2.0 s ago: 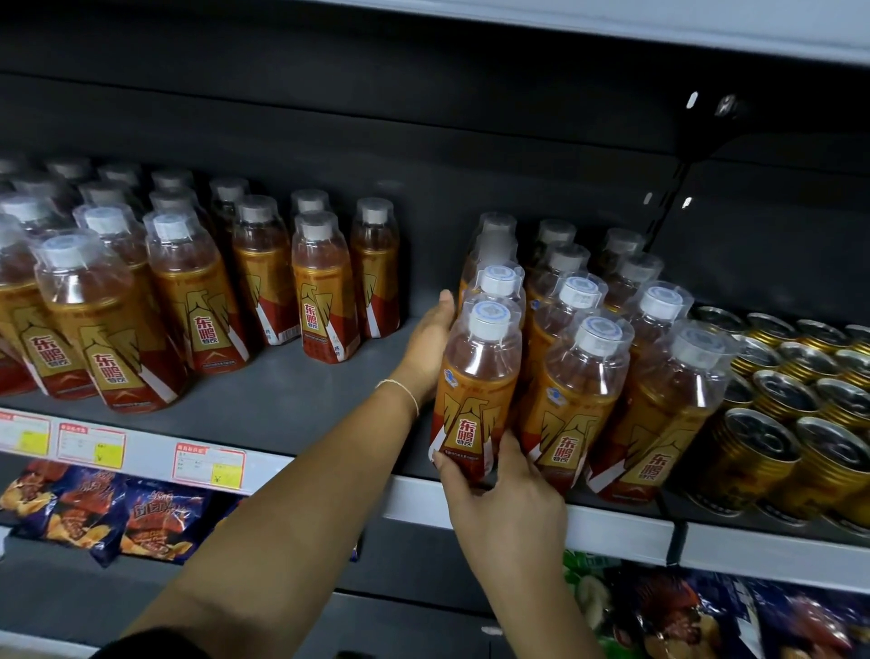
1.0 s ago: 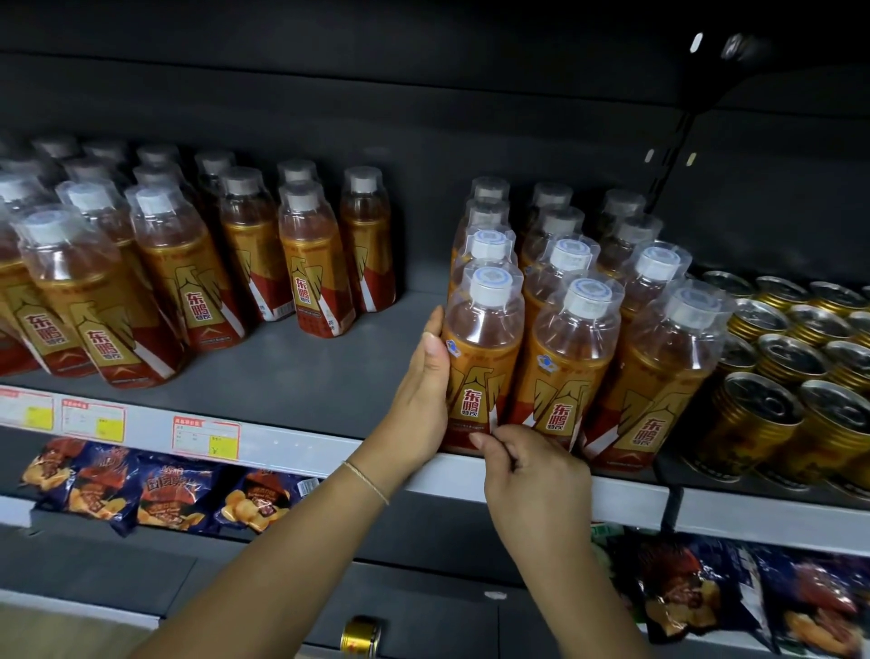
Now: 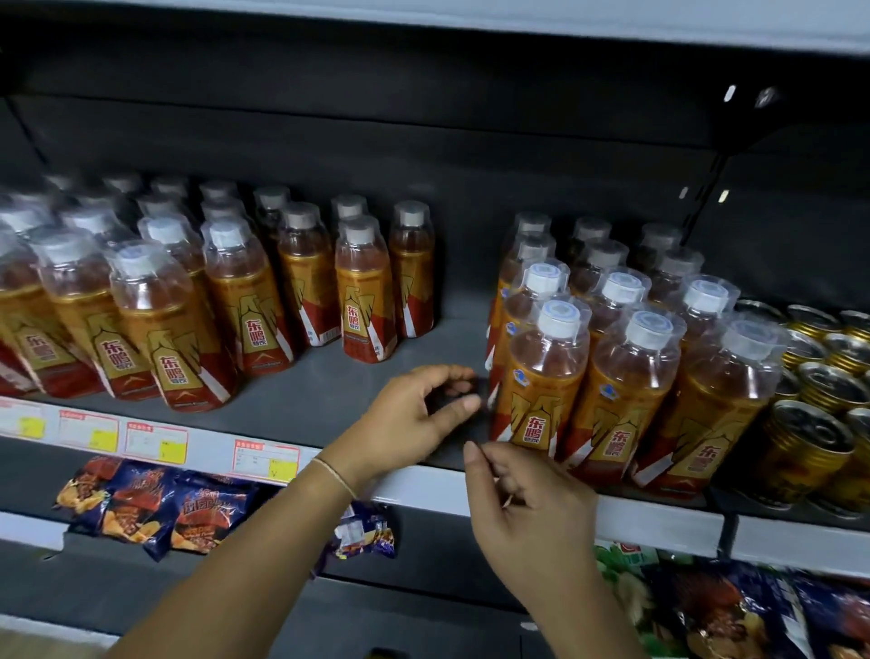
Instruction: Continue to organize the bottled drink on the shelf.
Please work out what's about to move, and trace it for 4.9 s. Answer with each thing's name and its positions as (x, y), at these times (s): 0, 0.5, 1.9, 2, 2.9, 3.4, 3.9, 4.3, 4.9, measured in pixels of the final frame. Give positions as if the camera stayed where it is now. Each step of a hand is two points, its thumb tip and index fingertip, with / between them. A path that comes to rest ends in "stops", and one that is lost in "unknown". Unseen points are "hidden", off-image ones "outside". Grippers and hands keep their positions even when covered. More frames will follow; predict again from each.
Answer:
amber energy drink bottle: (412, 269) (412, 269) (440, 269) (439, 268) (429, 231) stops
amber energy drink bottle: (366, 289) (366, 289) (364, 291) (364, 290) (429, 307) (436, 294) (431, 290) (428, 251) (428, 251)
left hand: (476, 404)/(476, 374) (338, 341)/(332, 301) (357, 339)/(333, 292) (356, 340)/(334, 292) (366, 362)/(383, 320) (361, 361)/(385, 323) (335, 356)/(353, 326) (219, 372)/(228, 317) (218, 380)/(210, 318)
right hand: (478, 451)/(475, 463) (406, 330)/(423, 309) (429, 319)/(471, 289) (428, 320)/(479, 288) (399, 347)/(444, 316) (409, 332)/(459, 310) (413, 343)/(424, 353) (256, 353)/(286, 313) (251, 355)/(285, 320)

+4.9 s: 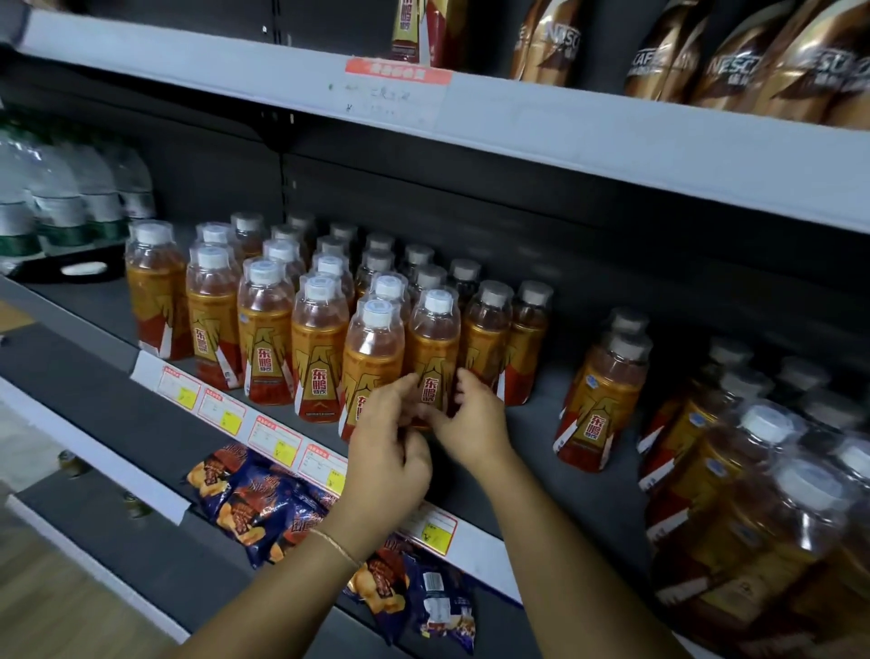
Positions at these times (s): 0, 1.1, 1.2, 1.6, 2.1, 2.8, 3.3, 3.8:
amber energy drink bottle: (432, 356) (593, 434) (592, 434) (603, 428) (605, 430) (606, 433) (622, 432) (620, 391)
amber energy drink bottle: (484, 340) (484, 340) (484, 340) (484, 340) (482, 340) (505, 388) (555, 445) (595, 473)
left hand: (410, 432)/(418, 374) (507, 457)/(550, 446) (509, 455)/(546, 443) (522, 454)/(551, 439) (489, 376)/(467, 333) (523, 428)/(475, 388) (592, 504)/(523, 455) (635, 519)/(571, 481)
right hand: (416, 406)/(446, 379) (545, 483)/(602, 455) (549, 480)/(610, 454) (561, 474)/(628, 448) (556, 473)/(623, 454) (555, 478)/(621, 457) (578, 520)/(626, 466) (550, 546)/(593, 484)

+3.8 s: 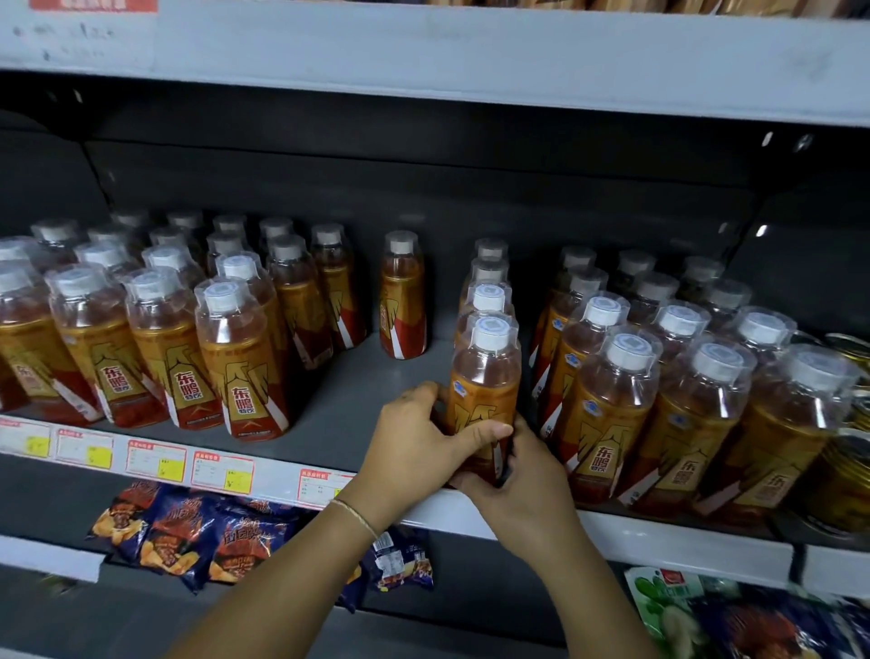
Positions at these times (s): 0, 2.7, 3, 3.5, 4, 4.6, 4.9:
amber energy drink bottle: (478, 315) (513, 318) (517, 319) (508, 345) stops
amber energy drink bottle: (481, 397) (506, 407) (516, 408) (530, 402) (527, 402) stops
left hand: (506, 425)/(458, 410) (489, 333)/(479, 352) (496, 329)/(509, 338) (552, 429)/(494, 345) (551, 427)/(493, 348) (444, 374)/(451, 364) (365, 355)/(378, 346)
right hand: (451, 473)/(482, 407) (489, 464)/(521, 433) (494, 479)/(531, 459) (527, 476)/(528, 489) (516, 480)/(531, 496) (439, 488)/(438, 490) (375, 423)/(383, 400)

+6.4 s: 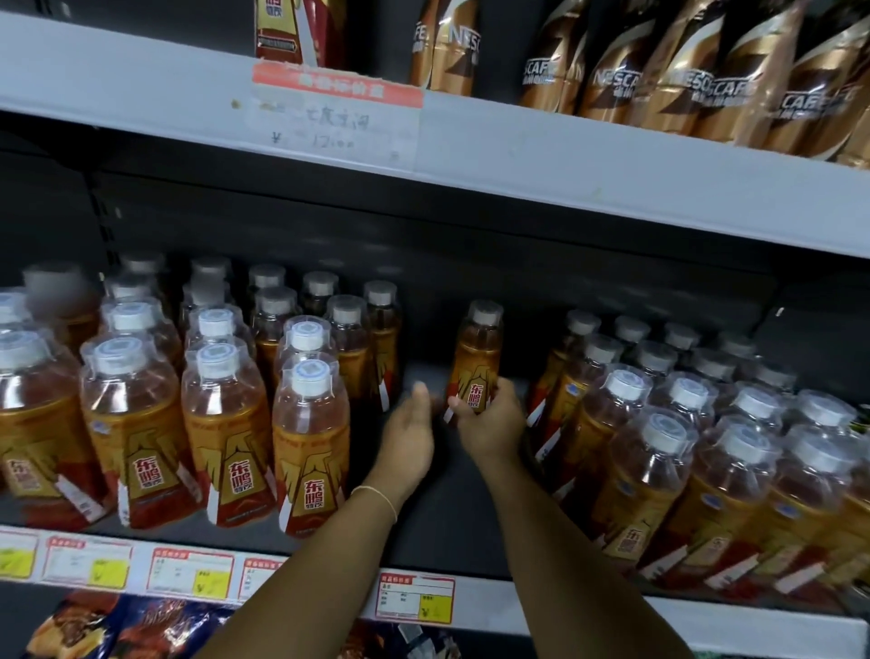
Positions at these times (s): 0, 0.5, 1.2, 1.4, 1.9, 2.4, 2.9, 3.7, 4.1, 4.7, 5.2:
amber energy drink bottle: (474, 361) (471, 357) (480, 335) stops
amber energy drink bottle: (311, 446) (311, 446) (398, 433) (456, 411) (483, 388) (491, 386) (491, 386) (491, 386) (491, 386) (491, 386) (490, 352)
amber energy drink bottle: (304, 353) (304, 353) (304, 353) (304, 353) (304, 353) (304, 353) (312, 386) (331, 390) (453, 419) (492, 419) (490, 422)
left hand: (427, 387)/(451, 402) (412, 444)/(430, 426) (345, 411)/(362, 400) (398, 385)/(434, 401) (422, 383)/(454, 395) (378, 422)/(391, 408) (302, 426)/(311, 388) (340, 409)/(292, 379) (402, 393)/(440, 406) (440, 403)/(459, 409) (452, 357)/(486, 374)
right hand: (453, 398)/(485, 383) (446, 407)/(469, 387) (371, 481)/(392, 423) (430, 448)/(462, 408) (464, 422)/(506, 398) (423, 442)/(431, 443) (307, 429)/(316, 421) (350, 424)/(341, 429) (415, 479)/(470, 432) (452, 476)/(509, 428) (456, 481)/(519, 426)

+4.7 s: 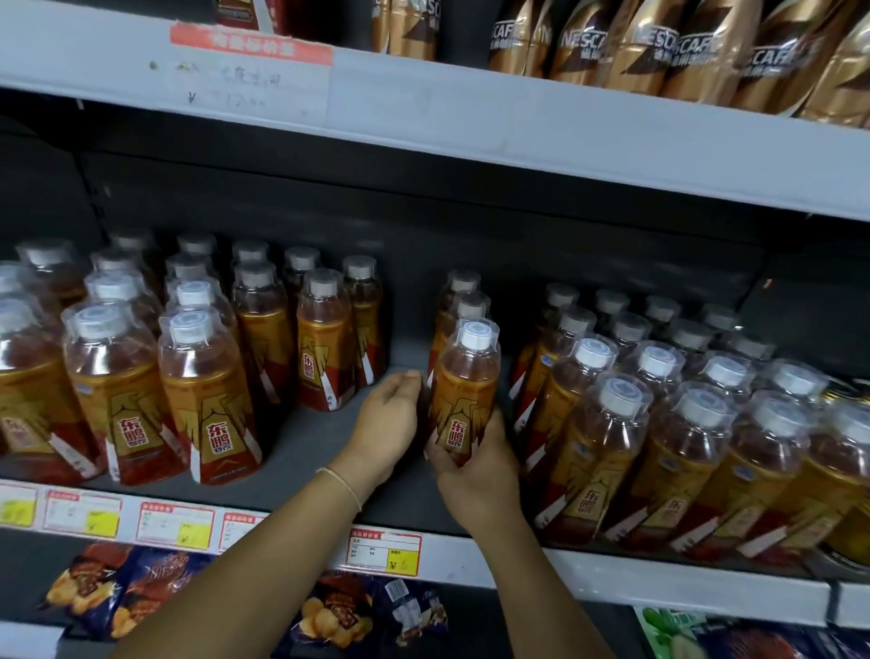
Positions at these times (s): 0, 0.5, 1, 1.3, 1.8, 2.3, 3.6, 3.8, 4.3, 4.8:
amber energy drink bottle: (454, 302) (454, 302) (454, 302) (454, 302) (454, 302) (454, 302) (454, 302) (454, 302) (454, 302) (495, 299)
amber energy drink bottle: (459, 323) (461, 323) (460, 331) (460, 331) (460, 331) (460, 331) (460, 331) (460, 331) (464, 321) (489, 324)
amber energy drink bottle: (464, 389) (463, 391) (459, 394) (456, 391) (456, 391) (456, 391) (456, 391) (465, 361) (467, 359) (497, 360)
amber energy drink bottle: (208, 397) (208, 397) (208, 397) (208, 397) (227, 391) (381, 432) (468, 444) (468, 442) (462, 441) (490, 442)
left hand: (416, 374)/(435, 380) (432, 331)/(466, 347) (420, 366)/(432, 365) (326, 398)/(344, 390) (181, 432)/(183, 417) (336, 422)/(343, 458) (422, 358)/(428, 358) (433, 351)/(461, 364) (436, 355)/(451, 373) (460, 352)/(502, 366)
right hand: (427, 444)/(486, 399) (430, 449)/(495, 397) (431, 447)/(493, 403) (341, 479)/(357, 443) (205, 468)/(243, 414) (345, 508)/(396, 445) (431, 501)/(492, 443) (432, 503)/(491, 444) (434, 500)/(481, 491) (458, 515)/(511, 506)

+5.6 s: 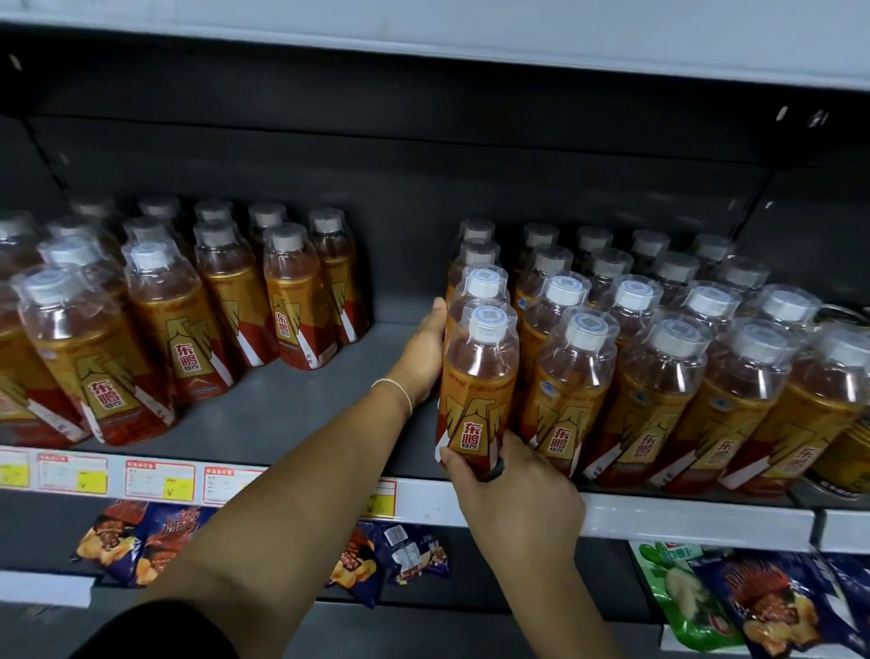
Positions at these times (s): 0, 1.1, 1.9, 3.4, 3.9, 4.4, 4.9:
amber energy drink bottle: (470, 243) (461, 261) stops
amber energy drink bottle: (468, 269) (459, 289) stops
amber energy drink bottle: (340, 273) (340, 273) (340, 273) (395, 278) stops
amber energy drink bottle: (299, 298) (299, 298) (299, 298) (299, 298) (299, 298) (317, 263) (327, 275)
left hand: (442, 304)/(468, 321) (437, 353)/(469, 357) (254, 334)/(263, 313) (297, 330)/(304, 314) (311, 337)/(311, 313) (330, 316)/(303, 271) (307, 317)/(302, 283)
right hand: (440, 460)/(488, 462) (458, 468)/(493, 453) (308, 393)/(333, 353) (372, 329)/(417, 304) (379, 328)/(429, 303) (371, 330)/(392, 312) (330, 342)/(349, 317)

